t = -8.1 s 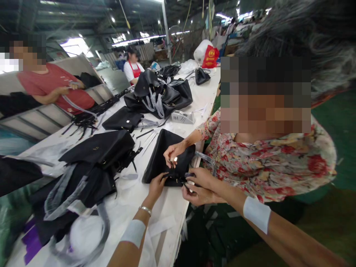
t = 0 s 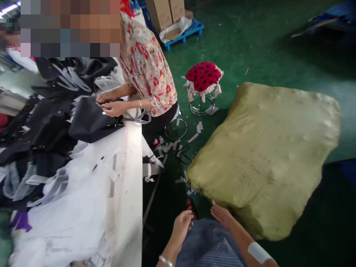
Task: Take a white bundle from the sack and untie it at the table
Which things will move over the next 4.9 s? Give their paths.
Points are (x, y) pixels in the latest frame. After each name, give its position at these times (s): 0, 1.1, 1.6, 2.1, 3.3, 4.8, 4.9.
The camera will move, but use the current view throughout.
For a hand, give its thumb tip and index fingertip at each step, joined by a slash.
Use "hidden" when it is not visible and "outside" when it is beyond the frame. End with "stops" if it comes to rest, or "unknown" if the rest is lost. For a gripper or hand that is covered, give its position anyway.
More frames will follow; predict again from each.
large olive-green woven sack: (267, 156) (285, 170) (296, 175) (281, 143) (297, 128) (294, 122) (294, 122)
black lacing cord: hidden (270, 224) (270, 224) (270, 224) (278, 135) (275, 135) (275, 137)
left hand: (192, 213)/(192, 212) (222, 228)/(204, 191) (312, 167)/(276, 113) outside outside outside (347, 161)/(343, 165)
right hand: (211, 199)/(211, 202) outside unknown

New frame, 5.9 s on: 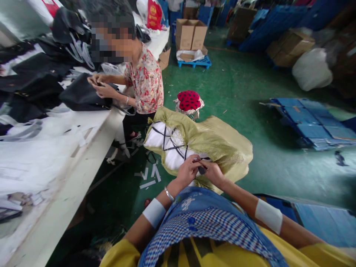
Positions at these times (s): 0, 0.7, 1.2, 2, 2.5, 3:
large olive-green woven sack: (200, 147) (200, 147) (200, 147) (200, 147) (206, 129) (215, 123)
black lacing cord: (176, 148) (177, 146) (177, 147) (176, 145) (186, 125) (193, 118)
short flat black strip: hidden (202, 159) (202, 164) (211, 148) (229, 120) (239, 110)
left hand: (197, 167)/(204, 168) (200, 162)/(202, 161) (198, 169)/(199, 170) (190, 170)/(190, 179) (193, 150)/(195, 147) (189, 141)/(189, 149)
right hand: (200, 166)/(195, 165) (203, 164)/(200, 164) (204, 165)/(201, 167) (207, 147)/(207, 147) (222, 120)/(222, 119) (233, 111)/(231, 111)

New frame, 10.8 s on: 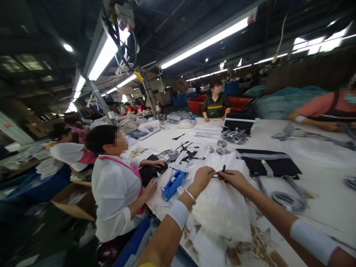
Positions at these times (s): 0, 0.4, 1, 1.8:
right hand: (217, 171)/(216, 176) (218, 178)/(216, 173) (215, 175)/(215, 170) (220, 171)/(220, 170)

